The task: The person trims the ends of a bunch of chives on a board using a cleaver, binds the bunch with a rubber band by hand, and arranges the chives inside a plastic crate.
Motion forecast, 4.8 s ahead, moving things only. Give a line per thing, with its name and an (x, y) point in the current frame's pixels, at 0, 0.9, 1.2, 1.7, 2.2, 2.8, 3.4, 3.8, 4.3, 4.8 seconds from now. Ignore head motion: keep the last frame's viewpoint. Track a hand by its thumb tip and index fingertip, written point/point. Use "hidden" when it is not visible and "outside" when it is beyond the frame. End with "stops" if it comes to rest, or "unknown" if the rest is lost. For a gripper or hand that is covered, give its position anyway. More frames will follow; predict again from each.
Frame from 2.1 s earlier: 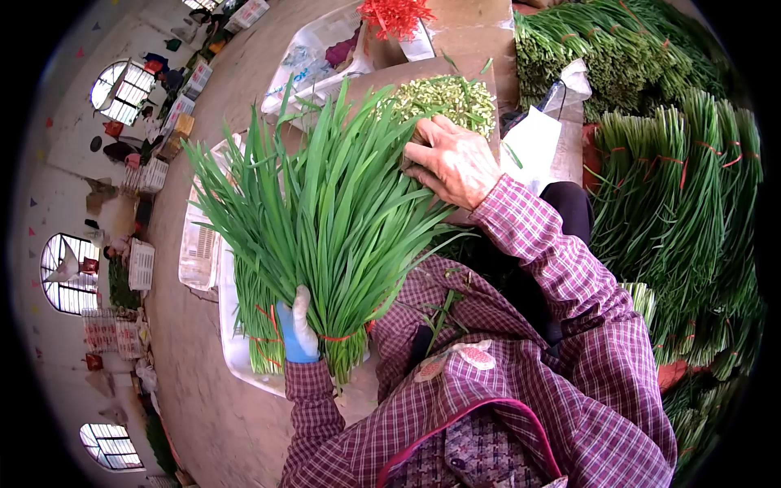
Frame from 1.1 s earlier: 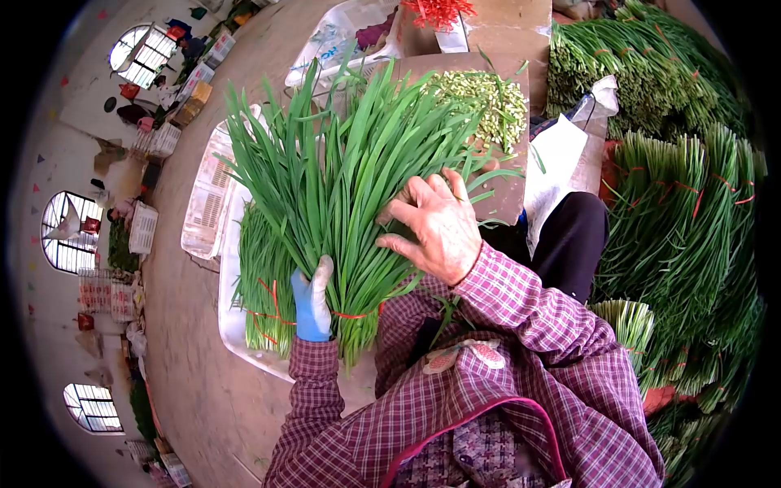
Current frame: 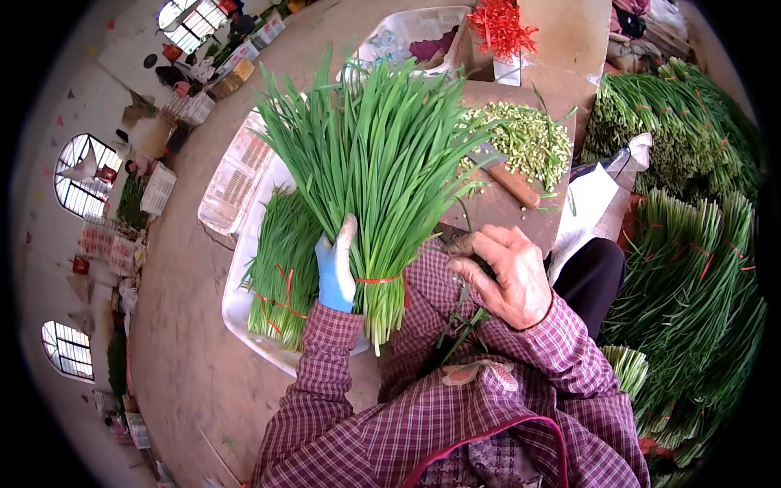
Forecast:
bunch of chives tied with a red band: (369, 195) (402, 208) (400, 209) (374, 198) (487, 168) (415, 173) (340, 172) (350, 175) (289, 185) (311, 170)
left hand: (348, 221)/(348, 208) (382, 246)/(383, 233) (376, 252)/(379, 239) (344, 228)/(346, 215) (357, 187)/(384, 167) (361, 186)/(426, 161) (319, 190)/(375, 157) (310, 195)/(363, 155) (275, 206)/(302, 172) (311, 210)/(328, 176)
right hand: (457, 265)/(468, 255) (440, 138)/(453, 125) (450, 128)/(458, 129) (553, 128)/(569, 104) (501, 203)/(464, 208) (471, 203)/(432, 224) (470, 216)/(476, 217) (459, 237)/(463, 237) (488, 242)/(492, 230) (408, 224)/(420, 213)

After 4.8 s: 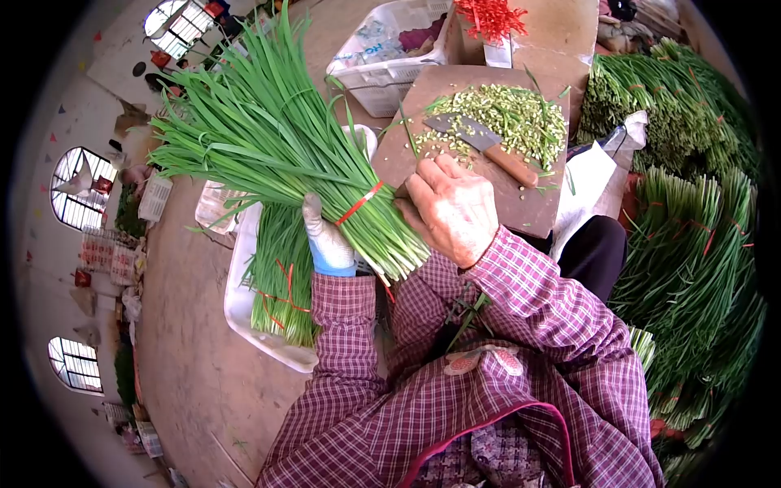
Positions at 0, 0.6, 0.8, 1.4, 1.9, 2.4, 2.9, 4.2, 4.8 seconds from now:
bunch of chives tied with a red band: (305, 159) (308, 158) (310, 156) (267, 174) (289, 157) (323, 154) (343, 161) (363, 159) (346, 176)
left hand: (306, 198)/(322, 164) (306, 193)/(324, 164) (305, 191)/(327, 162) (262, 202)/(280, 174) (298, 211)/(319, 183) (346, 223)/(347, 196) (352, 212)/(364, 190) (390, 212)/(388, 191) (341, 206)/(365, 186)
right hand: (406, 206)/(417, 194) (417, 208)/(421, 198) (420, 212)/(430, 202) (558, 271)/(562, 261) (423, 218)/(437, 200) (354, 148)/(357, 133) (356, 154)/(368, 142) (346, 186)/(360, 169) (394, 367)/(402, 351)

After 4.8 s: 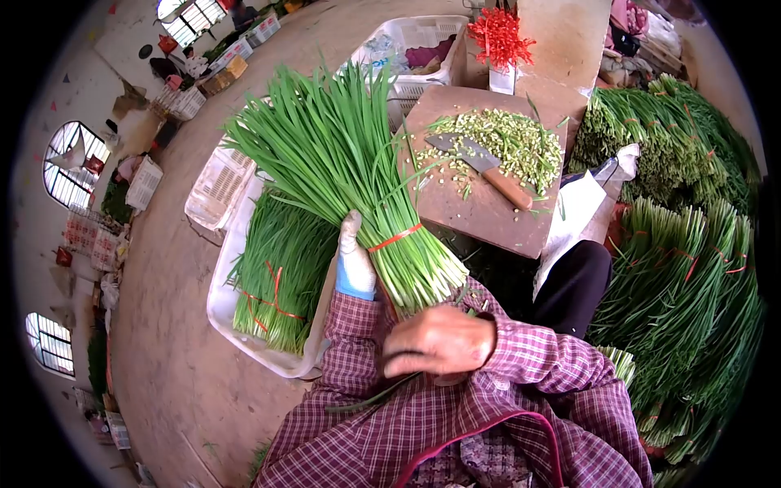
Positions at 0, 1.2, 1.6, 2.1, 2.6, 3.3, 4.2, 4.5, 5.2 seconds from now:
bunch of chives tied with a red band: (354, 183) (357, 180) (362, 174) (362, 168) (353, 176) (341, 176) (341, 182) (338, 176) (344, 167)
left hand: (347, 211)/(370, 195) (356, 209)/(373, 194) (362, 209)/(372, 191) (366, 206)/(375, 189) (349, 194)/(363, 178) (342, 182)/(358, 154) (342, 184)/(354, 159) (341, 190)/(353, 170) (343, 242)/(357, 224)
right hand: (392, 373)/(399, 358) (411, 280)/(417, 263) (456, 385)/(450, 374) (409, 253)/(422, 227) (478, 255)/(454, 251) (441, 244)/(444, 221) (424, 233)/(425, 219) (424, 235)/(432, 222) (421, 224)/(423, 196)

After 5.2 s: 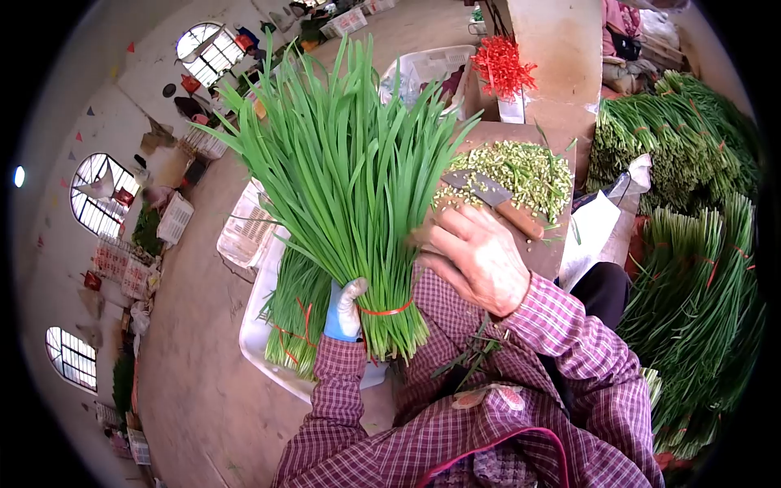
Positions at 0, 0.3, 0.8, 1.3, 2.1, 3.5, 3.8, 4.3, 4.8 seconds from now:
bunch of chives tied with a red band: (360, 213) (357, 232) (371, 233) (378, 249) (390, 228) (416, 249) (418, 251) (417, 253) (401, 247)
left hand: (362, 283)/(375, 265) (345, 289)/(360, 269) (370, 300)/(364, 276) (364, 306)/(365, 285) (377, 283)/(378, 271) (388, 310)/(394, 294) (392, 313)/(393, 289) (393, 312)/(392, 288) (371, 252)/(393, 247)
right hand: (424, 266)/(425, 241) (409, 250)/(417, 224) (383, 258)/(372, 234) (416, 271)/(424, 245) (508, 216)/(512, 181) (450, 132)/(459, 114) (432, 136)/(447, 103) (413, 144)/(428, 124) (481, 197)/(473, 131)

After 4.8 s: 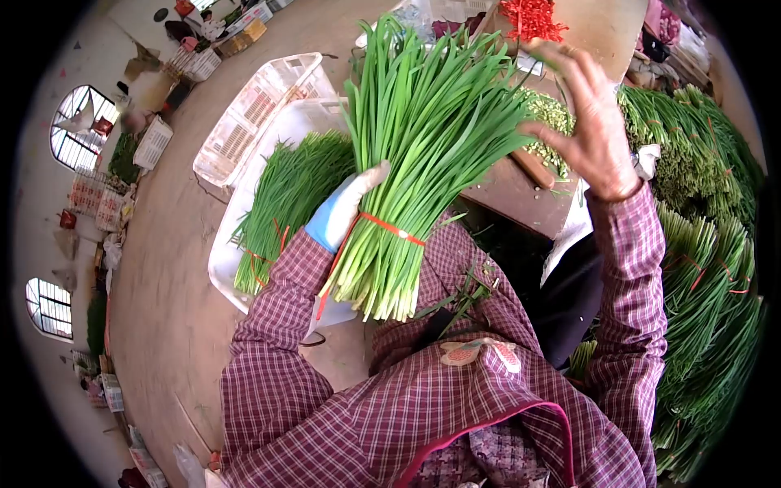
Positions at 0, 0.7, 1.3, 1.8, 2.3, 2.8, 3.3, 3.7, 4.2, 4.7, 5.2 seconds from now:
bunch of chives tied with a red band: (409, 165) (464, 104) (453, 204) (451, 231) (447, 230) (421, 236) (432, 236) (437, 233) (440, 230) stops
left hand: (375, 164)/(398, 164) (297, 92)/(338, 93) (406, 133)/(398, 94) (398, 152)/(406, 133) (404, 200)/(376, 149) (403, 212)/(382, 177) (423, 199)/(395, 160) (427, 202)/(407, 167) (429, 196)/(411, 164) (432, 195)/(413, 163) (430, 196)/(417, 168)
right hand: (520, 121)/(532, 48) (454, 81)/(449, 20) (461, 182)/(431, 167) (458, 216)/(434, 198) (431, 223)/(444, 187) (398, 254)/(435, 195) (409, 157)/(411, 130) (465, 60)/(466, 49) (411, 128)/(419, 108) (410, 148)/(421, 114) (432, 117)/(444, 86)

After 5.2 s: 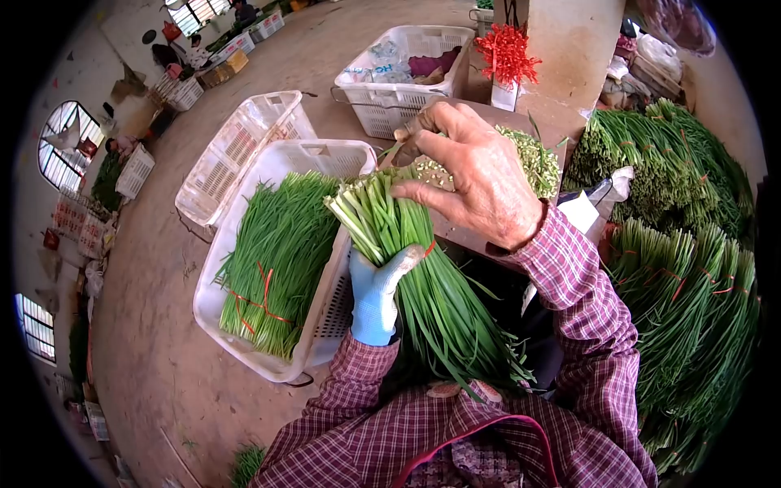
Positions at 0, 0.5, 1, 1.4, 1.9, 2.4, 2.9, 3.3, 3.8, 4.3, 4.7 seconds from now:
bunch of chives tied with a red band: (423, 278) (419, 279) (429, 284) (431, 282) (436, 280) (422, 253) (451, 262) (457, 261) stops
left hand: (411, 250)/(397, 221) (395, 247)/(390, 225) (416, 246)/(401, 215) (421, 253)/(410, 219) (415, 252)/(409, 227) (379, 224)/(391, 205) (382, 219)/(360, 200) (412, 214)/(403, 214) (421, 212)/(409, 204) (424, 212)/(409, 195) (418, 215)/(407, 203)
right hand: (413, 181)/(423, 149) (442, 158)/(447, 130) (416, 223)/(404, 199) (414, 219)/(400, 200) (400, 170)/(405, 158) (463, 271)/(454, 201) (482, 278)/(457, 231) (486, 278)/(464, 233) (492, 278)/(467, 235) stops

